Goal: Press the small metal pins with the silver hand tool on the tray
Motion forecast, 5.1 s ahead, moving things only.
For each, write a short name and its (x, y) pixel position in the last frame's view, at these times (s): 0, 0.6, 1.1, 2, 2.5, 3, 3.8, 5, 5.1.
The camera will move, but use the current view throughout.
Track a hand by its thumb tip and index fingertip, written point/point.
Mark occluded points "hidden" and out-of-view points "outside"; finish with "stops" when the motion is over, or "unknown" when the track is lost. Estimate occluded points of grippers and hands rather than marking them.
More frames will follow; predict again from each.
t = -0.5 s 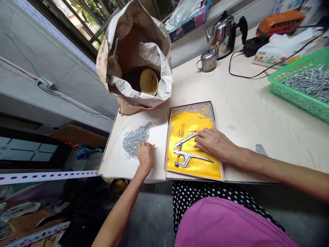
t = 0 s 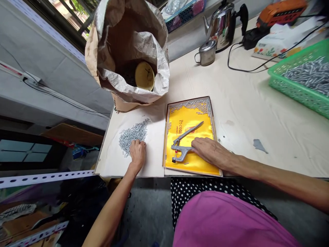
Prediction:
silver hand press pliers: (184, 147) (188, 144) (188, 143) (187, 143) (192, 145) (196, 144) (184, 150) stops
small metal pin: hidden (173, 143) (181, 150) (181, 152) hidden hidden hidden hidden hidden
left hand: (143, 144)/(144, 147) (173, 145)/(172, 145) (184, 150)/(180, 153) (184, 150)/(179, 156) (195, 150)/(194, 132) (195, 148)/(194, 146) (161, 139)/(162, 139) (159, 136)/(160, 136) (167, 143)/(167, 143)
right hand: (191, 148)/(195, 151) (199, 144)/(199, 147) (200, 145)/(198, 148) (195, 147)/(192, 130) (199, 148)/(193, 132) (201, 144)/(201, 146) (195, 130)/(194, 131) stops

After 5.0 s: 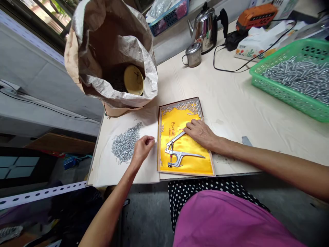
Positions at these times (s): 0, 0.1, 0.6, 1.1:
small metal pin: (155, 141) (160, 145) (169, 158) (167, 157)
left hand: (152, 141)/(153, 140) (160, 147)/(160, 146) (167, 160)/(170, 158) (165, 157)/(166, 158)
right hand: (187, 131)/(186, 132) (187, 131)/(186, 132) (187, 131)/(185, 132) (187, 124)/(188, 126)

